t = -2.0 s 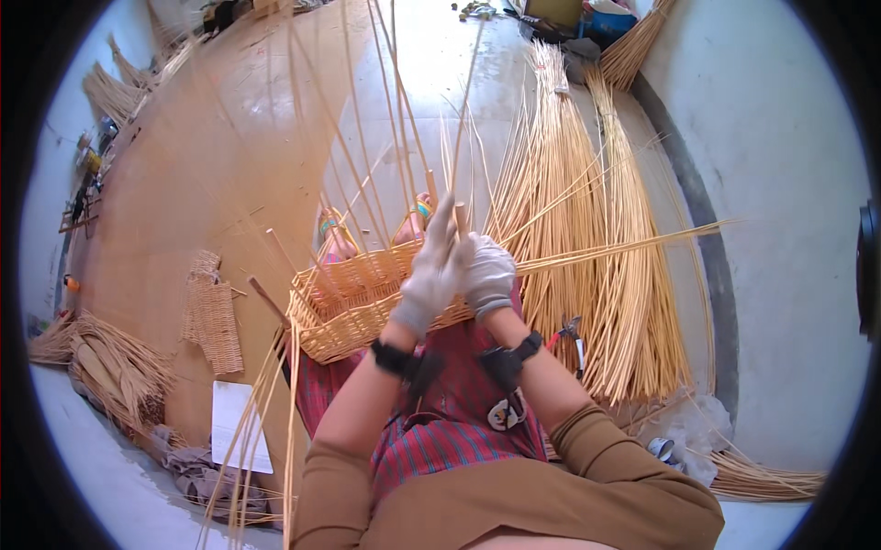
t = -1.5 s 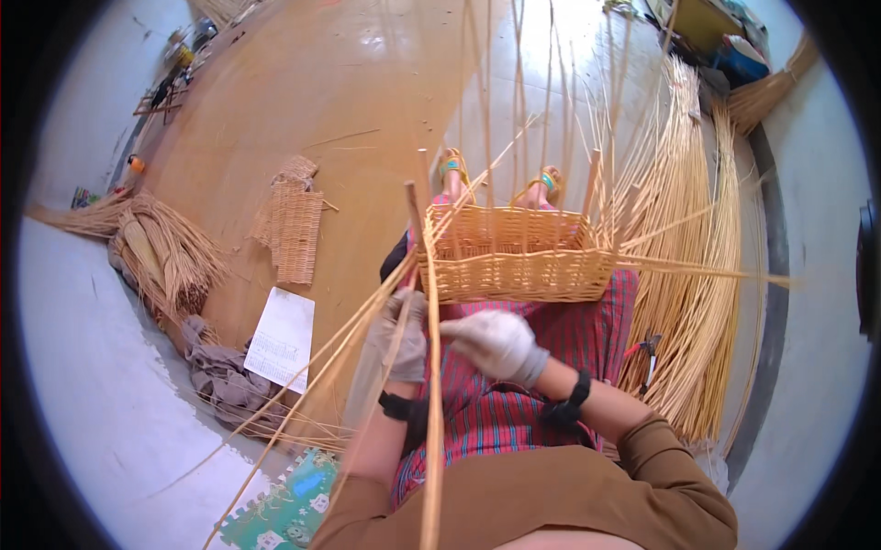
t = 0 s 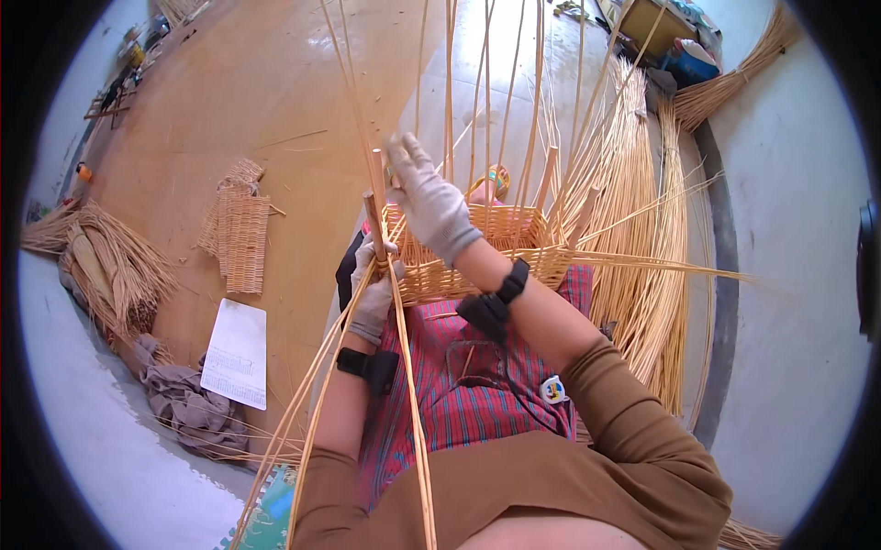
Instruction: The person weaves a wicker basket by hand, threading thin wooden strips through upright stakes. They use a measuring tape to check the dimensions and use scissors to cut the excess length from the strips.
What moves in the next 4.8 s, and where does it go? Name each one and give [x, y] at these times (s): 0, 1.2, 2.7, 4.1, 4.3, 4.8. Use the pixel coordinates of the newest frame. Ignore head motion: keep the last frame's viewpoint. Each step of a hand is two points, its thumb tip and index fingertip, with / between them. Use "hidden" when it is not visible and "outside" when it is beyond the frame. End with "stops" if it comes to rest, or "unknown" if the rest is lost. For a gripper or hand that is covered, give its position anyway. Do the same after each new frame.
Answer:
partly woven wicker basket: [472, 252] [475, 259] [472, 255] [474, 256] [490, 252] [483, 254]
left hand: [402, 263]/[391, 249] [389, 276]/[369, 255] [500, 234]/[495, 223] [386, 297]/[363, 269] [388, 284]/[369, 255] [380, 292]/[361, 269]
right hand: [406, 188]/[401, 149] [403, 243]/[414, 247] [570, 249]/[572, 240] [390, 187]/[413, 183] [390, 200]/[392, 184] [376, 184]/[402, 148]

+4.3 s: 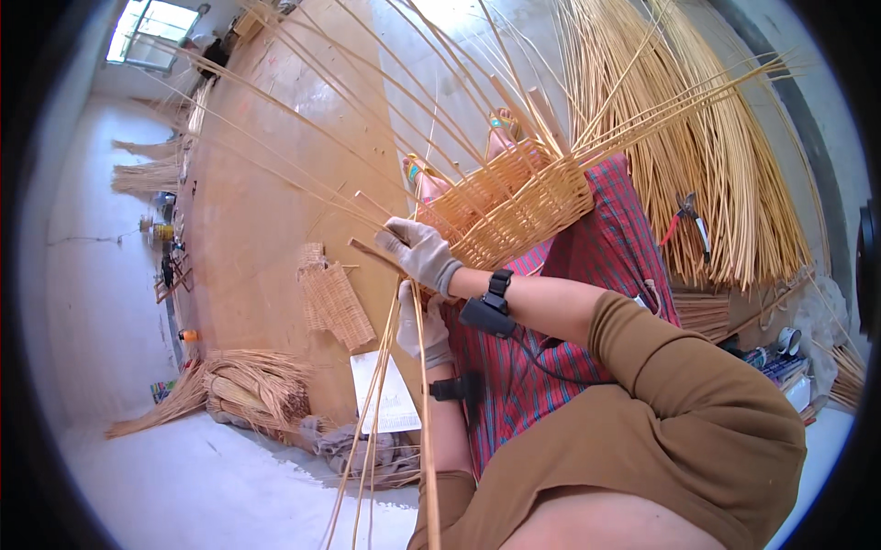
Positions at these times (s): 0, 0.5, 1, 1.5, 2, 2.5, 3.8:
partly woven wicker basket: [501, 213] [492, 221] [490, 222] [491, 224] [482, 223] [487, 225] [479, 232]
left hand: [438, 295]/[407, 283] [435, 305]/[406, 298] [436, 303]/[410, 293] [439, 298]/[411, 301] [446, 262]/[408, 243] [438, 244]/[437, 248] [548, 208]/[514, 161]
right hand: [378, 241]/[374, 226] [350, 245]/[354, 200] [342, 250]/[349, 237] [410, 243]/[413, 244] [495, 197]/[494, 195] [441, 180]/[430, 142] [523, 121]/[508, 86]

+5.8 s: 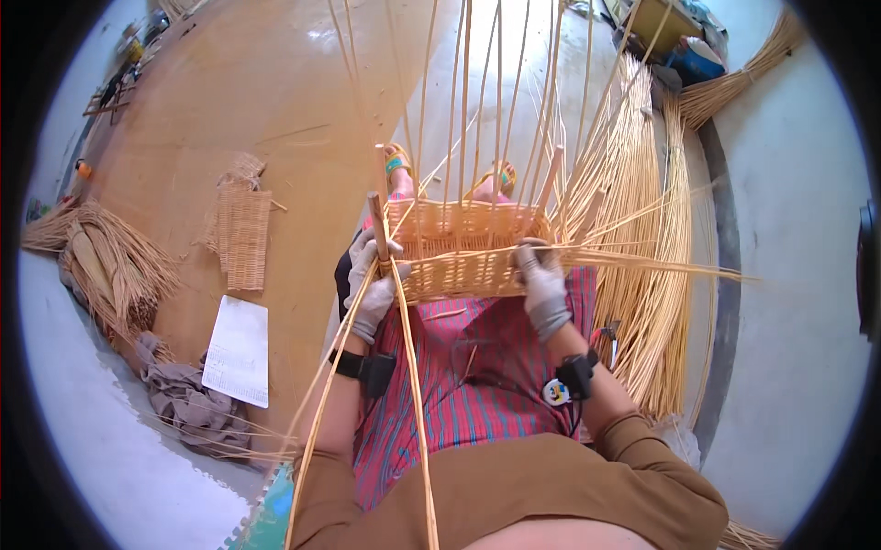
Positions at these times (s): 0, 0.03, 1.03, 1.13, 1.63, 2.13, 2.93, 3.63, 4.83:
partly woven wicker basket: [468, 252] [474, 250] [476, 250] [477, 249] [476, 249] [469, 254] [480, 253] [498, 254] [485, 251]
left hand: [407, 267]/[395, 252] [408, 266]/[394, 251] [403, 261]/[390, 251] [413, 264]/[397, 247] [460, 246]/[457, 245] [498, 234]/[488, 220] [390, 275]/[367, 267] [360, 299]/[372, 289] [455, 230]/[434, 215]
right hand: [520, 246]/[516, 240] [512, 246]/[510, 238] [448, 198]/[464, 157] [494, 248]/[489, 237] [528, 240]/[534, 230] [558, 253]/[560, 245] [506, 276]/[511, 248] [450, 225]/[450, 214] [558, 237]/[560, 230]

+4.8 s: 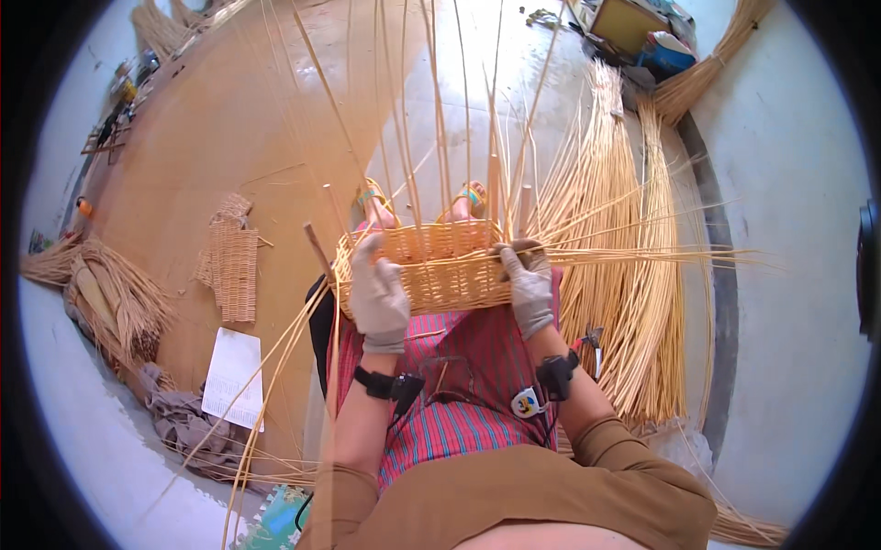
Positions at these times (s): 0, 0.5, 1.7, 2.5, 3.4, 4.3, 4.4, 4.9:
left hand: [392, 252]/[373, 241] [433, 249]/[423, 238] [448, 259]/[450, 246] [344, 303]/[344, 301] [364, 292]/[355, 281] [402, 267]/[398, 259] [406, 261]/[402, 261] [446, 249]/[437, 237]
right hand: [508, 248]/[509, 241] [541, 258]/[540, 247] [501, 242]/[503, 228] [480, 253]/[485, 243] [466, 261]/[465, 258] [467, 261]/[473, 247] [437, 225]/[441, 197] [523, 252]/[520, 241]

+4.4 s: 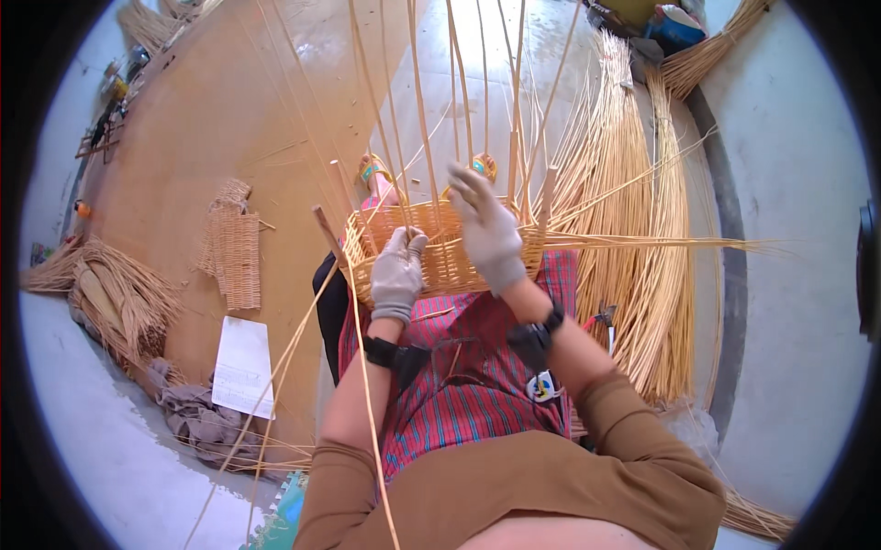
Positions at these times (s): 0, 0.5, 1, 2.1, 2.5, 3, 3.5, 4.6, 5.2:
left hand: [419, 239]/[415, 239] [463, 227]/[453, 214] [487, 240]/[481, 229] [364, 293]/[339, 265] [388, 249]/[381, 240] [391, 237]/[383, 247] [394, 238]/[382, 236] [469, 230]/[474, 227] [410, 248]/[424, 249]
right hand: [454, 202]/[458, 173] [543, 231]/[540, 219] [526, 271]/[517, 266] [414, 236]/[406, 220] [461, 229]/[458, 215] [420, 168]/[434, 124] [504, 234]/[511, 204] [517, 256]/[508, 239] [523, 232]/[515, 228]

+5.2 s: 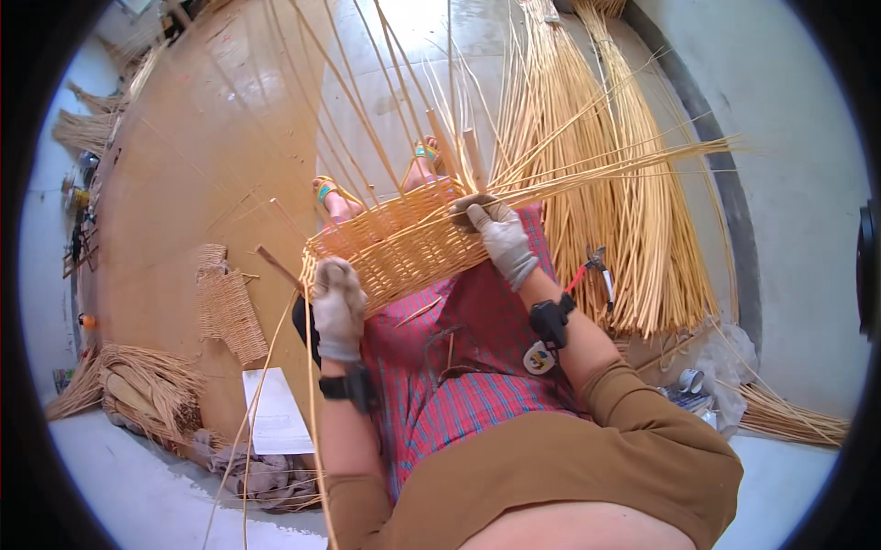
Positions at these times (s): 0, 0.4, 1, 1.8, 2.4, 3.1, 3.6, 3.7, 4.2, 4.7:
left hand: [353, 267]/[369, 262] [388, 229]/[384, 230] [456, 232]/[460, 192] [321, 320]/[317, 313] [331, 289]/[326, 284] [379, 242]/[369, 243] [424, 245]/[398, 203] [435, 249]/[425, 203] [346, 294]/[323, 290] [333, 296]/[317, 294]
right hand: [467, 208]/[459, 206] [411, 184]/[411, 168] [467, 141]/[472, 106] [335, 380]/[317, 372] [327, 235]/[311, 215] [413, 216]/[411, 193] [460, 205]/[454, 186] [439, 181]/[427, 145] [393, 276]/[380, 237] [408, 224]/[403, 220]

